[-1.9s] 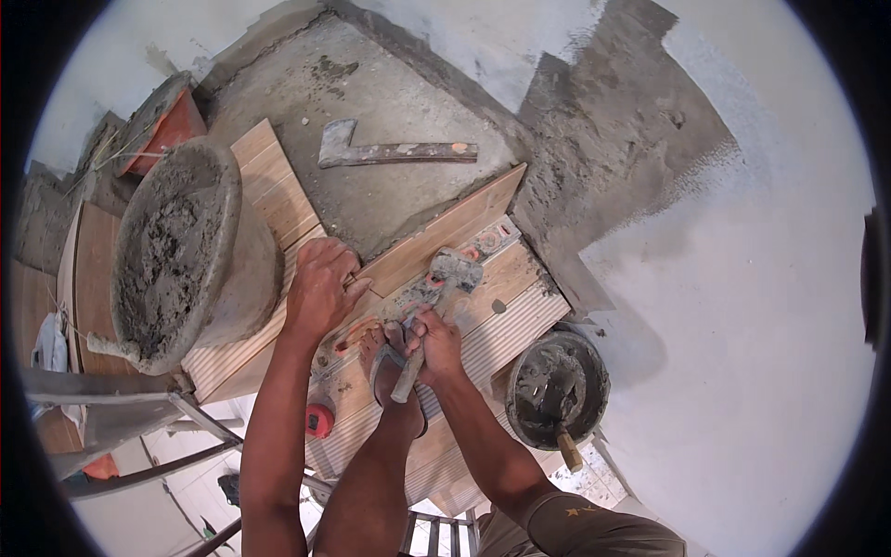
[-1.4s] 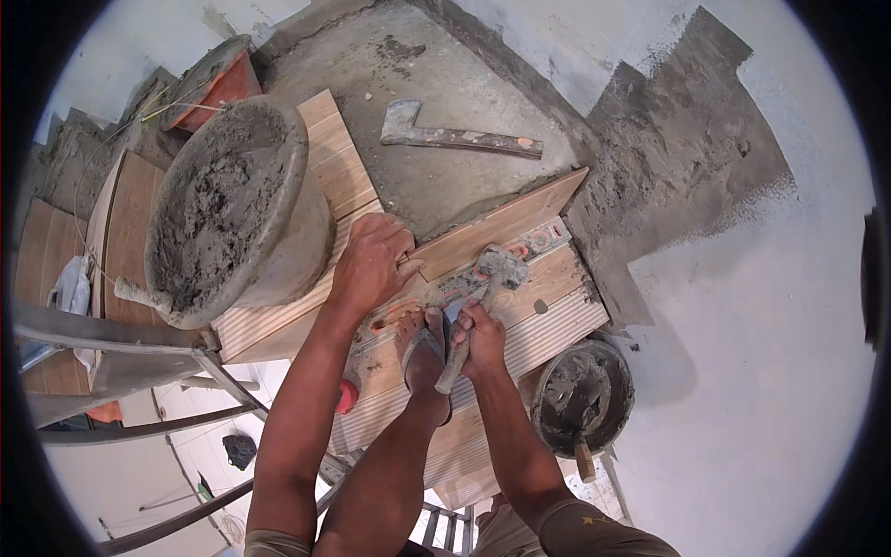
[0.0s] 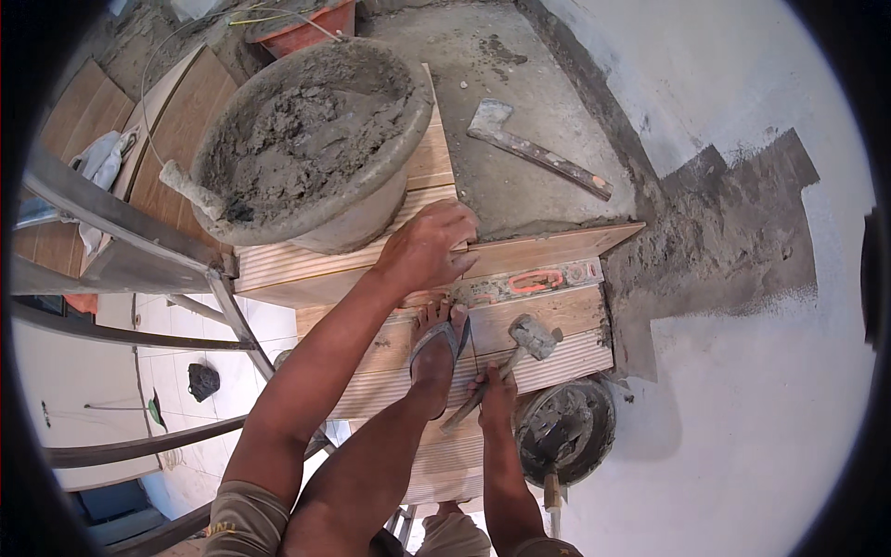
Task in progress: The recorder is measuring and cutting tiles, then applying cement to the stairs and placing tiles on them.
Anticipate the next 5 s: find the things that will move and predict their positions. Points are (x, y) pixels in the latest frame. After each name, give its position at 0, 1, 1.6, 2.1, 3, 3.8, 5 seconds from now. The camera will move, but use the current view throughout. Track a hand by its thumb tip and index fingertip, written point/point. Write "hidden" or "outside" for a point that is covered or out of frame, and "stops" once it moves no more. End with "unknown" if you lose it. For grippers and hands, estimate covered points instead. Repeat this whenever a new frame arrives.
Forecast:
hatchet with wooden handle: (529, 150) (529, 150) (529, 150) (529, 150) (529, 150) (529, 150) (486, 150)
left hand: (472, 256)/(468, 242) (467, 236)/(459, 229) (437, 363)/(422, 326) (343, 443)/(345, 435) (290, 496)/(298, 477) (493, 400)/(499, 403) (446, 490)/(459, 492)
right hand: (493, 363)/(492, 371) (448, 445)/(448, 445) (530, 521)/(533, 521) (525, 534)/(528, 531) outside/(546, 556) (521, 464)/(525, 459) (490, 130)/(506, 114)

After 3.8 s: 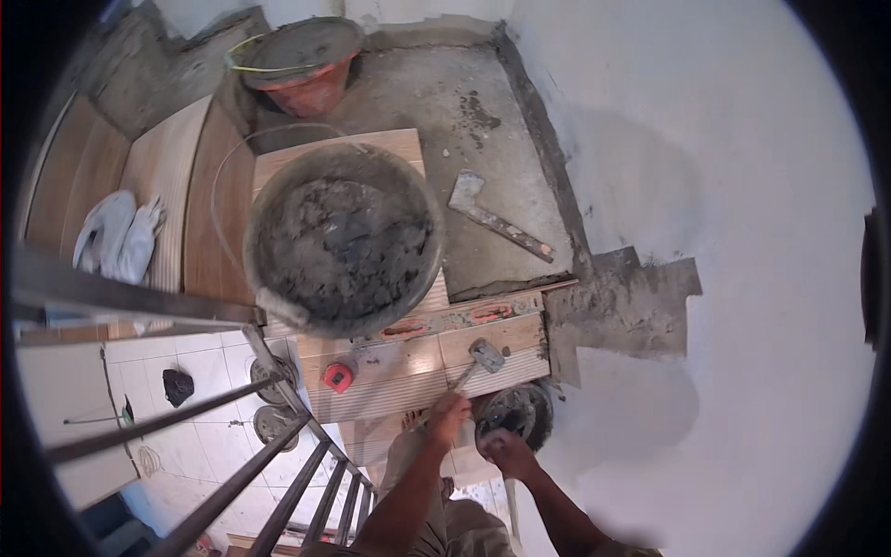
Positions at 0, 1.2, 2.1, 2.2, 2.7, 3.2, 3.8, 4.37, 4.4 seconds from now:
hatchet with wooden handle: (493, 221) (473, 198) (355, 207) stops
large grey bucket of cement: (344, 240) (344, 240) (344, 240) (344, 240) (344, 240) (344, 240) (325, 228) stops
red tape measure: (337, 376) hidden hidden hidden hidden (416, 461) (392, 486) (450, 427) (450, 425)
left hand: (473, 398)/(476, 400) (438, 465)/(447, 466) (406, 425)/(409, 431) (377, 411)/(361, 410) (368, 395)/(354, 379) (404, 457)/(405, 458) (382, 482)/(394, 479) (417, 412)/(436, 422) (428, 416)/(433, 417)
right hand: (494, 443)/(496, 440) (487, 207)/(500, 192) (493, 212)/(496, 218) (529, 268)/(531, 276) (447, 443)/(454, 438) (456, 305)/(434, 301) (398, 250)/(388, 242) (439, 441)/(437, 408) (440, 436)/(439, 405)

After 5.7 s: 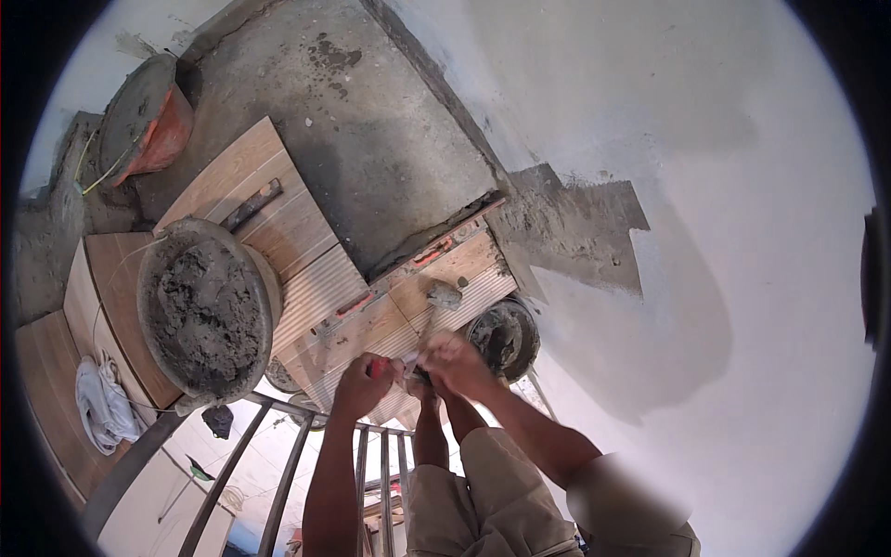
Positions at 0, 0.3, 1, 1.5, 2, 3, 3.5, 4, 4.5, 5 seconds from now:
red tape measure: (377, 368) (348, 374) (339, 337) (334, 301) (337, 292) stops
left hand: (390, 369)/(379, 367) (350, 349)/(342, 360) (336, 309)/(340, 320) (324, 262)/(315, 271) (329, 252)/(322, 264) stops
right hand: (427, 355)/(430, 351) (499, 239)/(496, 237) (496, 201)/(490, 210) (456, 166)/(454, 176) (466, 161)/(462, 169) (477, 163)/(472, 168) (480, 166)/(474, 167) (479, 168)/(472, 170) stops

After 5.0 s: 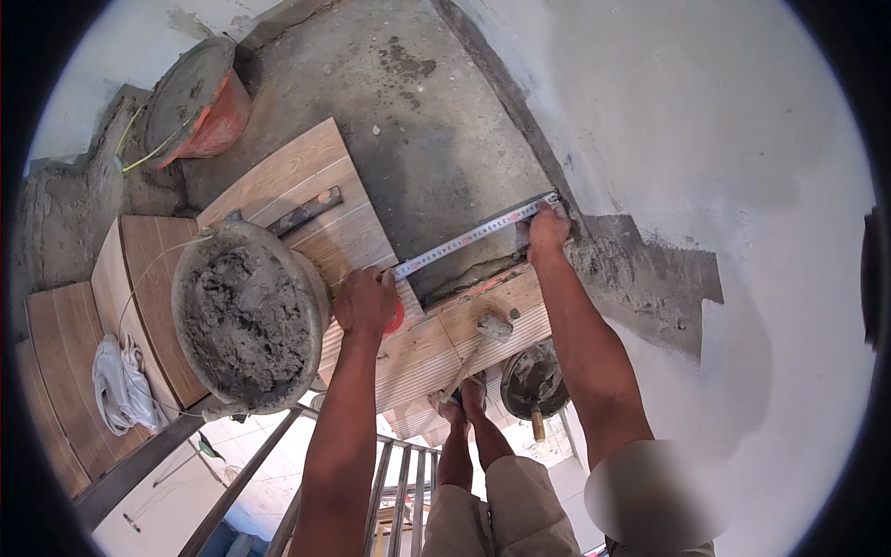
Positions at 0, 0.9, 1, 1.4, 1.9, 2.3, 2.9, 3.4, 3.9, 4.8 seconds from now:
red tape measure: (393, 315) (389, 316) (390, 316) (389, 317) (390, 370) (404, 362) (409, 364) (409, 365) (411, 358) (417, 358)
left hand: (391, 273)/(381, 278) (388, 274)/(377, 279) (389, 273)/(377, 279) (388, 273)/(376, 279) (394, 327)/(384, 333) (407, 324)/(395, 328) stops
right hand: (540, 201)/(536, 205) (538, 200)/(535, 207) (539, 200)/(536, 208) (539, 200)/(535, 204) (547, 248)/(540, 248) (556, 250)/(550, 252) (561, 248)/(555, 251) (561, 240)/(552, 252) stops

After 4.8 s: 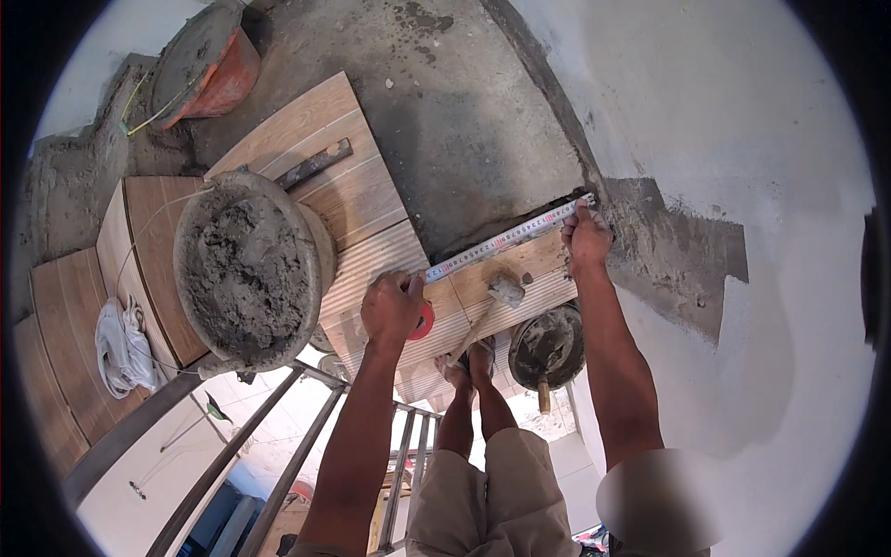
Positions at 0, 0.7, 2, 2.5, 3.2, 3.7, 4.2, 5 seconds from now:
red tape measure: (420, 319) (406, 463) (417, 458) (434, 441) (501, 436) (528, 468) (549, 457) (508, 481)
left hand: (417, 279)/(403, 287) (397, 433)/(406, 440) (406, 439)/(414, 438) (437, 426)/(441, 429) (502, 442)/(503, 444) (544, 462)/(539, 465) (550, 457)/(548, 456) (521, 465)/(520, 457)
right hand: (578, 200)/(572, 214) (612, 374)/(611, 376) (567, 448)/(567, 450) (570, 454)/(566, 452) (548, 486)/(544, 485) (497, 506)/(491, 505) (498, 501)/(495, 498) (535, 459)/(533, 456)

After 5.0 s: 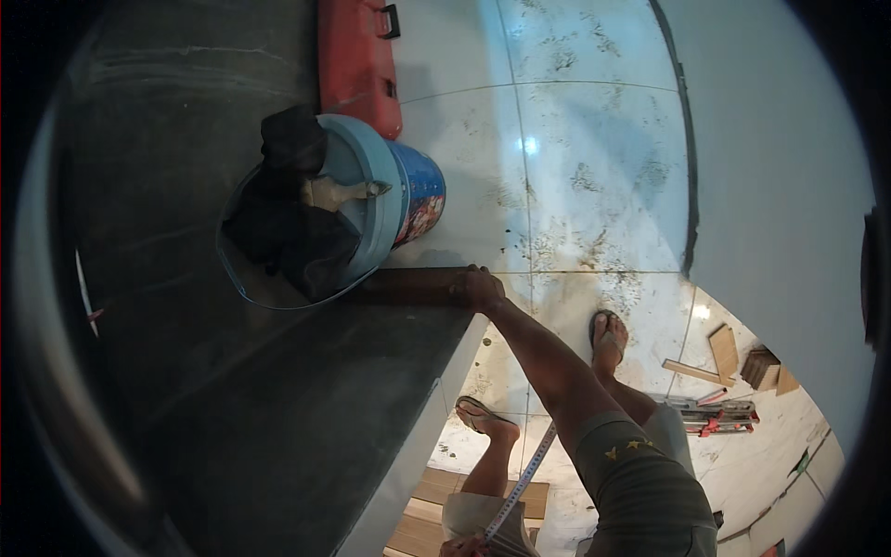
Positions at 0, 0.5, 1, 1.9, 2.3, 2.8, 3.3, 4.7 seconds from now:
red tape measure: (486, 540) (502, 530) outside outside outside outside (615, 554) (589, 487)
ribbed wood-look tile strip: (411, 283) (405, 269) (432, 281) (645, 501) (649, 555) (646, 519) (626, 481) (594, 437)
left hand: (468, 434)/(469, 428) (456, 416)/(464, 390) (464, 430)/(474, 405) (515, 556)/outside outside outside (596, 550)/(608, 544) (581, 478)/(586, 477)
right hand: (446, 295)/(454, 286) (449, 270)/(450, 265) (525, 288)/(520, 280) (656, 539)/(664, 518) outside (656, 536)/(655, 522) (632, 489)/(632, 483) (614, 427)/(612, 417)

